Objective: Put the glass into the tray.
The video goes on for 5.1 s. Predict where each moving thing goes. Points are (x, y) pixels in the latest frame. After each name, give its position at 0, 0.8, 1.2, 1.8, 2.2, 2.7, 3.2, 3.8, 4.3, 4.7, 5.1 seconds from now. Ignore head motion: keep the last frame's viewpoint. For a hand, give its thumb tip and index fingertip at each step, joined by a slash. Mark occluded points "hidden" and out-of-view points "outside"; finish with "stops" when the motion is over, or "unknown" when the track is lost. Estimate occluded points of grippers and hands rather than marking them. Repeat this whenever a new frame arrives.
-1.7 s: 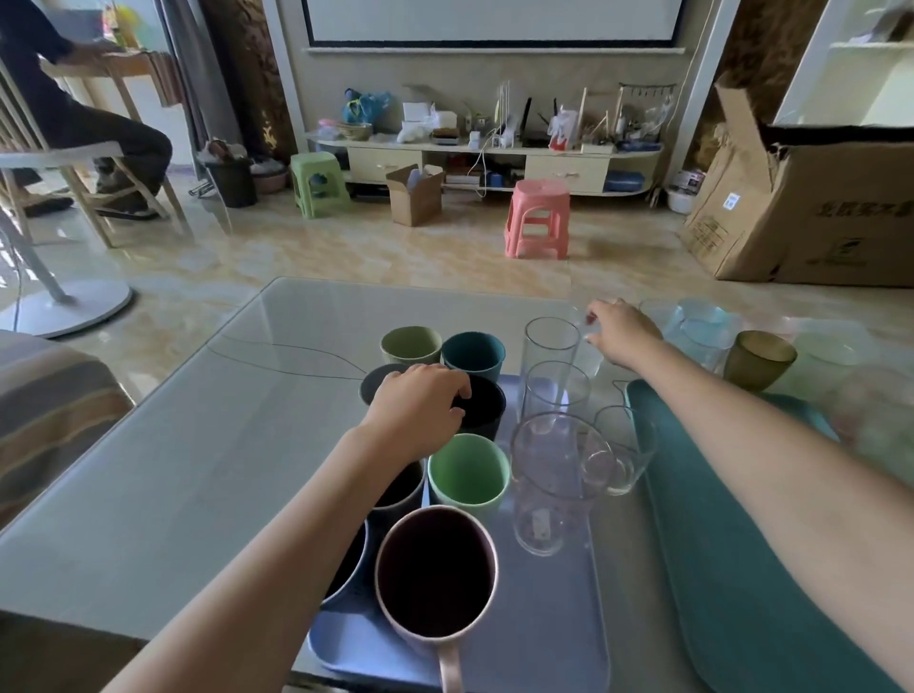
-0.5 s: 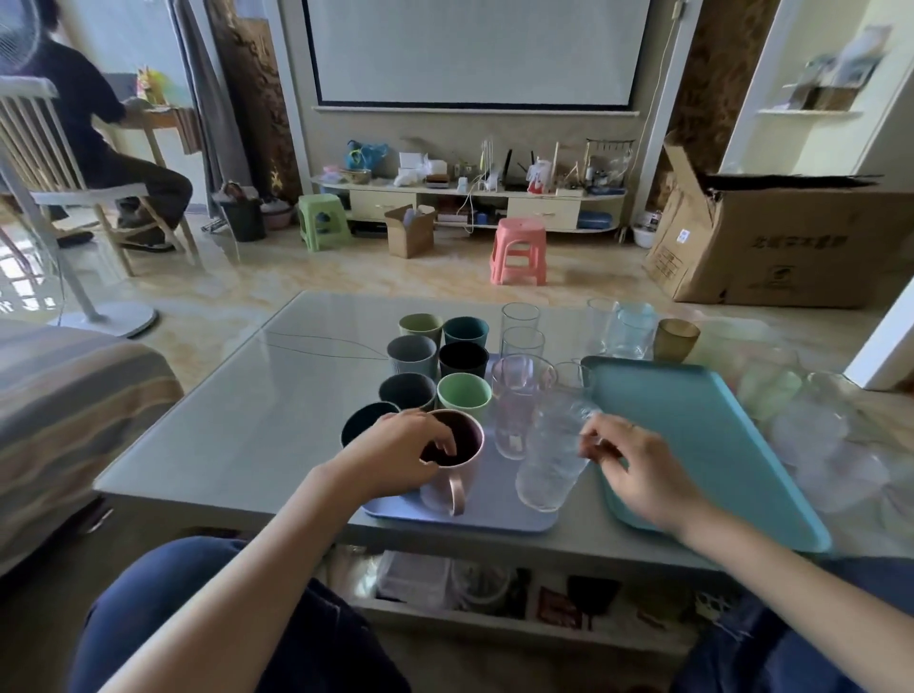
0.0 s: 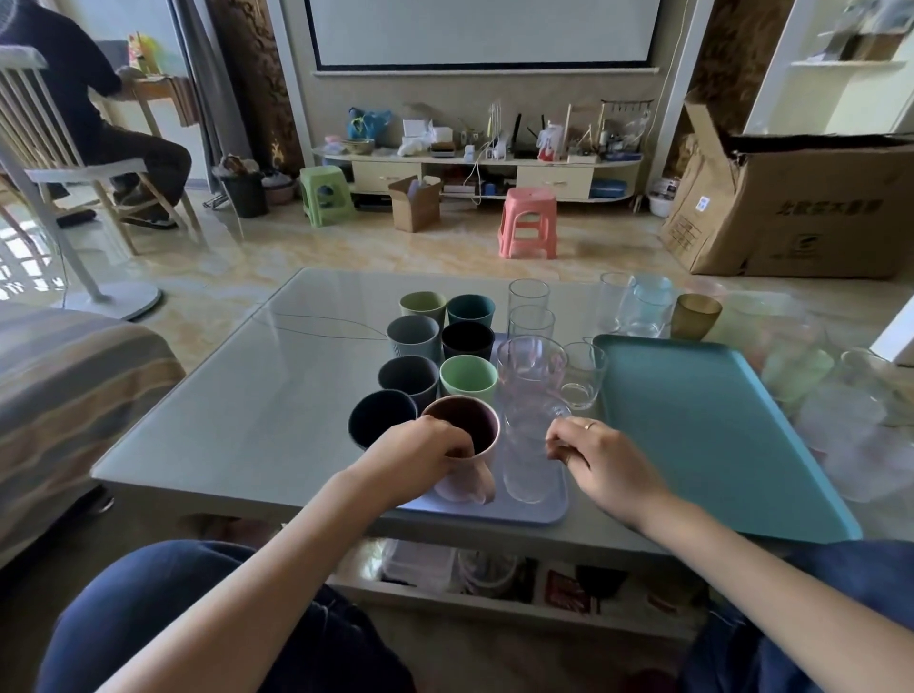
lavender tray: (497, 464) (497, 464) (497, 464) (497, 464) (480, 453) (460, 429) (456, 413) (474, 414) stops
tall textured clear glass: (534, 450) (499, 403) stops
pink mug: (463, 449) (437, 409) stops
dark navy cup: (381, 421) (394, 448) (392, 451) (369, 401) stops
small clear glass: (581, 376) (581, 376) (581, 376) (581, 376) (581, 376) (581, 376) (581, 376) (581, 376) (581, 376) (581, 376) (602, 341)
left hand: (458, 458)/(466, 463) (382, 455)/(406, 434) (370, 442)/(402, 446) (323, 415)/(347, 412) (354, 478)/(352, 468) (334, 464)/(344, 441) (352, 442)/(352, 431) (371, 401)/(361, 404) (366, 414)/(375, 388) (448, 310)/(455, 307) (535, 305)/(523, 314)
right hand: (558, 451)/(552, 452) (534, 453)/(522, 425) (557, 414)/(560, 416) (555, 484)/(567, 497) (563, 490)/(564, 489) (532, 464)/(525, 463) (532, 437)/(527, 432) (527, 426)/(509, 363) (538, 424)/(522, 361) (590, 385)/(582, 354) (610, 347)/(612, 353)

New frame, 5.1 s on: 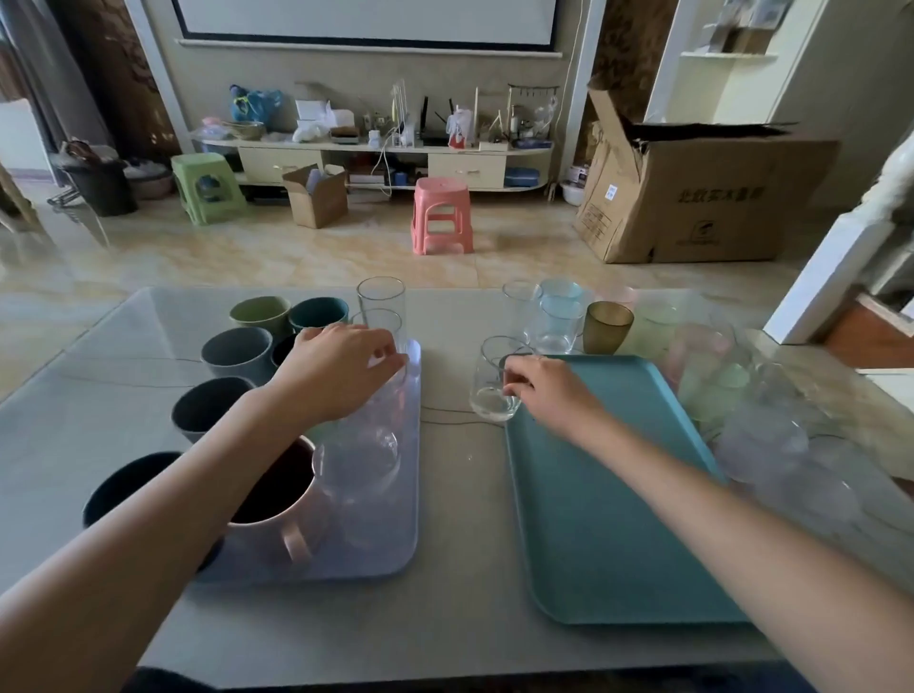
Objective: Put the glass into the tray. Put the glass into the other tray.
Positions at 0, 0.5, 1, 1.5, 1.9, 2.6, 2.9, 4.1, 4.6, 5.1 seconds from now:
small clear glass: (498, 380) (532, 367) (543, 358) stops
slim clear glass: (520, 310) (520, 310) (520, 310) (524, 300) (523, 253) (553, 421) (557, 420) (534, 401) (538, 394) (545, 393)
clear glass tumbler: (553, 326) (553, 326) (553, 326) (559, 324) (594, 302) (619, 421) (621, 434) (615, 447) (561, 460) (559, 466)
left hand: (403, 348)/(392, 357) (440, 294)/(430, 308) (516, 290)/(521, 283) (515, 303)/(522, 308) (519, 242)/(527, 248) (561, 422)/(559, 422) (574, 428)/(557, 429) (538, 398)/(529, 367) (539, 385)/(531, 367) (543, 367)/(552, 355)
right hand: (510, 386)/(512, 394) (541, 376)/(542, 378) (570, 312)/(557, 308) (572, 326)/(566, 331) (609, 310)/(602, 316) (642, 422)/(631, 423) (642, 428)/(629, 432) (640, 440)/(624, 442) (586, 459)/(572, 469) (616, 430)/(584, 410)

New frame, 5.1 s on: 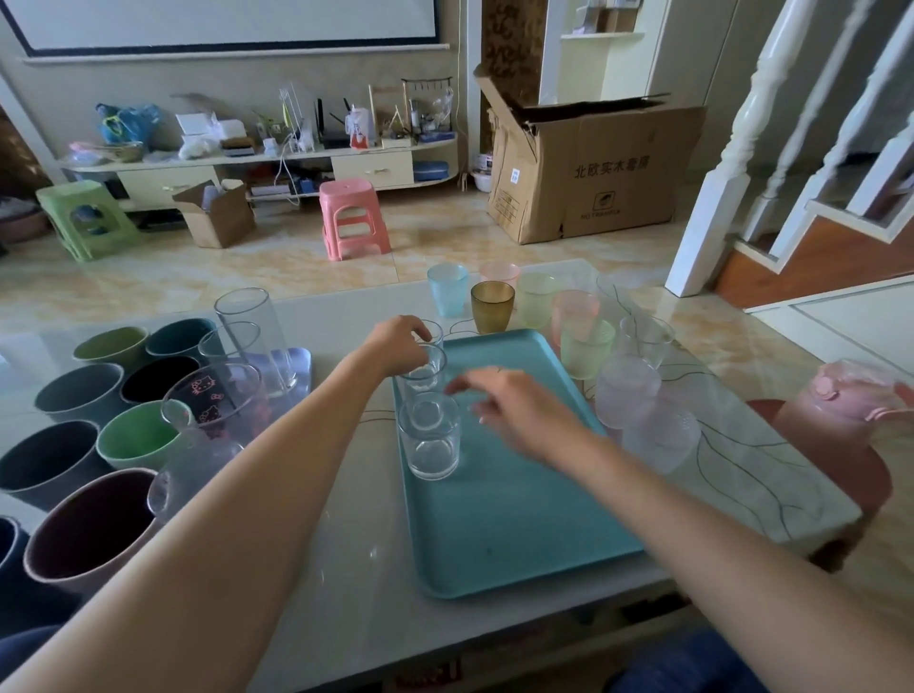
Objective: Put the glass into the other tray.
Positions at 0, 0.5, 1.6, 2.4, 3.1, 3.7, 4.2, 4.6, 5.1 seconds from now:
wide clear glass: (641, 344) (624, 320) (489, 432) (449, 511) stops
frosted white cup: (661, 436) (661, 436) (661, 436) (661, 436) (661, 436) (661, 436) (661, 436) (661, 436) (658, 390)
frosted white cup: (627, 393) (627, 393) (627, 393) (627, 393) (627, 393) (627, 393) (627, 393) (622, 386) (599, 339)
left hand: (418, 354)/(429, 341) (583, 306)/(596, 301) (509, 455)/(487, 358) (393, 479)/(410, 443) (398, 426)/(413, 432) (396, 334)/(394, 342) (477, 301)/(481, 314) (632, 406)/(632, 388) (641, 348)/(614, 345)
right hand: (480, 403)/(448, 389) (601, 331)/(631, 314) (464, 427)/(477, 359) (430, 427)/(439, 438) (452, 441)/(447, 443) (493, 394)/(471, 403) (567, 365)/(537, 374) (739, 390)/(704, 391) (664, 365)/(671, 359)

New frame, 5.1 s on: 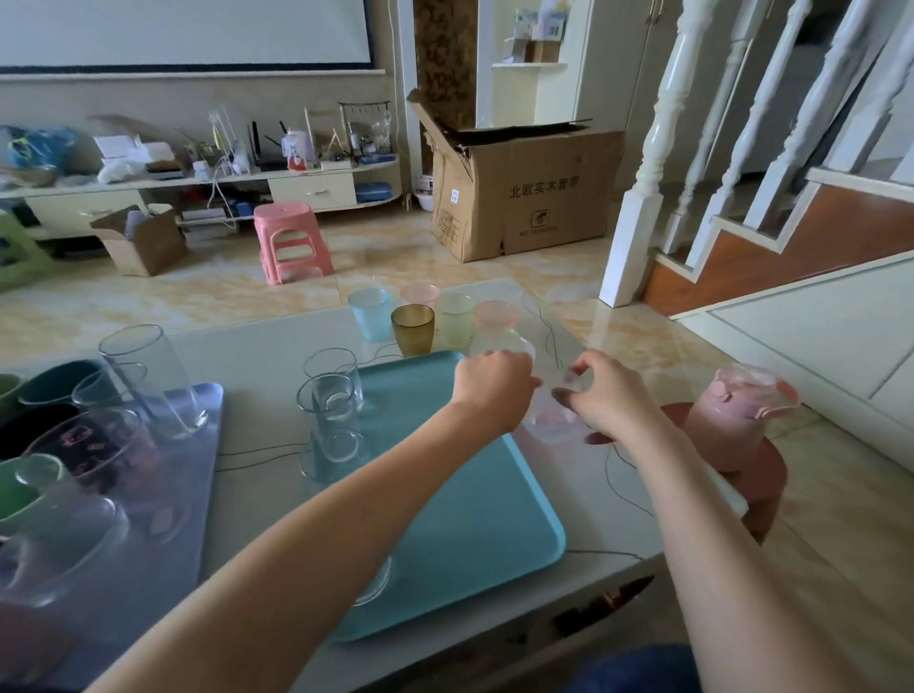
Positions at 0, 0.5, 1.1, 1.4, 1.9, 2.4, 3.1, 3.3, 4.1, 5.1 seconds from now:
frosted white cup: (554, 407) (429, 364) (382, 369) (388, 364) stops
frosted white cup: (503, 360) (247, 352) (214, 341) (277, 358) (377, 365) (379, 391) (391, 412) stops
translucent green cup: (495, 353) (495, 353) (495, 353) (495, 353) (495, 353) (495, 353) (495, 353) (495, 353) (497, 356) (419, 379)
translucent pink cup: (494, 319) (494, 319) (494, 319) (494, 319) (494, 319) (494, 319) (494, 319) (494, 319) (494, 314) (342, 301)
left hand: (536, 367)/(515, 365) (213, 347)/(244, 359) (207, 334)/(231, 342) (281, 358)/(283, 376) (298, 405)/(336, 386) (308, 418)/(336, 423) (307, 441)/(292, 440) (297, 446)/(295, 446) (495, 342)/(503, 316) (352, 290)/(353, 313)
right hand: (556, 383)/(565, 376) (451, 366)/(449, 364) (402, 351)/(421, 362) (302, 372)/(292, 305) (395, 379)/(408, 369) (398, 419)/(409, 410) (414, 431)/(411, 413) (424, 439)/(409, 408) (527, 359)/(517, 341) (422, 412)/(438, 393)

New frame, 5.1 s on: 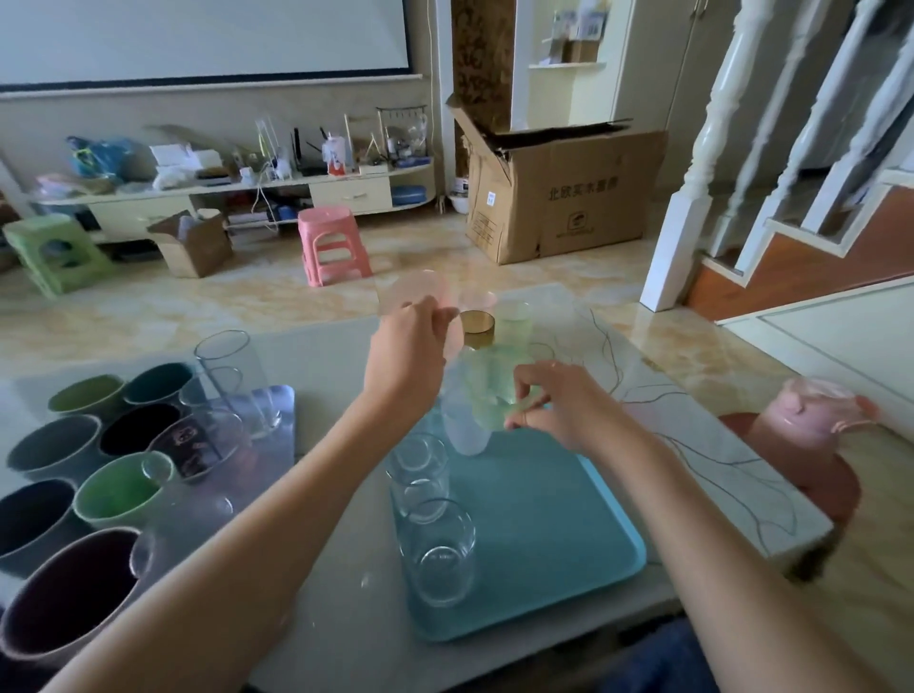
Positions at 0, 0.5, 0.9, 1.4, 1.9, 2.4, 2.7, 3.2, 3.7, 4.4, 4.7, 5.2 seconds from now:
translucent green cup: (498, 389) (483, 465) (491, 467) stops
translucent pink cup: (424, 312) (414, 392) (421, 395) (539, 471) (516, 539) (523, 532) stops
translucent green cup: (514, 323) (514, 323) (514, 323) (514, 323) (514, 323) (514, 323) (514, 323) (514, 323) (509, 314) (513, 361) (510, 362) (504, 360)
amber cup: (477, 329) (477, 329) (477, 329) (477, 329) (477, 329) (477, 329) (477, 329) (477, 329) (465, 322) (428, 308) (391, 286) (402, 332)
left hand: (443, 302)/(440, 324) (422, 391)/(420, 402) (433, 399)/(426, 415) (441, 460)/(419, 419) (399, 525)/(401, 533) (419, 521)/(405, 531) (402, 465)/(388, 482) (447, 328)/(459, 329) (489, 329)/(496, 322) (440, 292)/(457, 300) (407, 298)/(420, 298) (423, 323)/(437, 303)
right hand: (506, 422)/(525, 404) (486, 501)/(511, 476) (510, 442)/(493, 407) (565, 511)/(572, 492) (542, 584)/(553, 561) (548, 578)/(549, 555) (574, 519)/(529, 489) (522, 335)/(501, 312) (516, 332)/(510, 334) (518, 378)/(518, 377) (514, 377)/(516, 379) (478, 295)/(468, 284)

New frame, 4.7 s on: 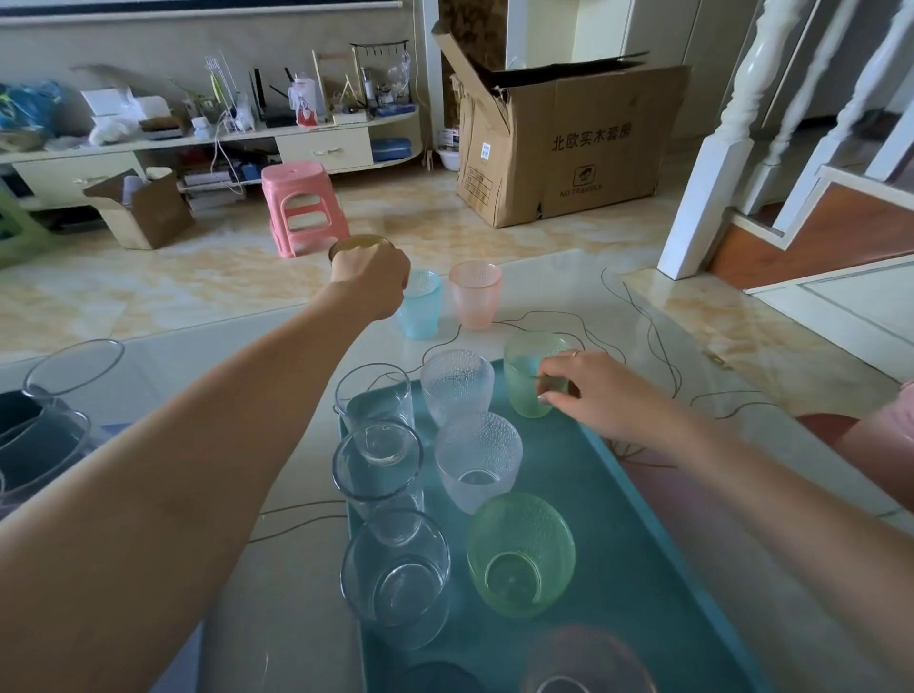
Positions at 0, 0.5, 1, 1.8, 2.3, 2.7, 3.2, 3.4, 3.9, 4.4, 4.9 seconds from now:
amber cup: (360, 260) (379, 324) (382, 328) (270, 511) (295, 536) (321, 534) (377, 419) (351, 437) (358, 434) (500, 494) (805, 607)
translucent pink cup: (476, 294) (470, 295) (469, 273) (614, 439) (563, 456) (574, 513) stops
translucent blue cup: (420, 304) (420, 304) (427, 303) (203, 378) (295, 432) (358, 449) (562, 441) (673, 520) (634, 572) (650, 653) (650, 653)
left hand: (384, 277)/(403, 277) (408, 312)/(427, 283) (413, 314)/(411, 307) (293, 397)/(251, 367) (334, 450)/(320, 427) (365, 458)/(359, 423) (488, 472)/(486, 338) (456, 473)/(409, 275) (454, 464)/(414, 275) (532, 563)/(563, 363) (491, 558)/(527, 465)
right hand: (541, 393)/(545, 396) (484, 271)/(469, 256) (487, 273)/(478, 280) (634, 441)/(628, 462) (580, 455)/(577, 467) (584, 418)/(545, 368) (585, 462)/(597, 447) (682, 520)/(694, 519) (647, 582)/(673, 581) (538, 623)/(498, 467) outside/(876, 672)

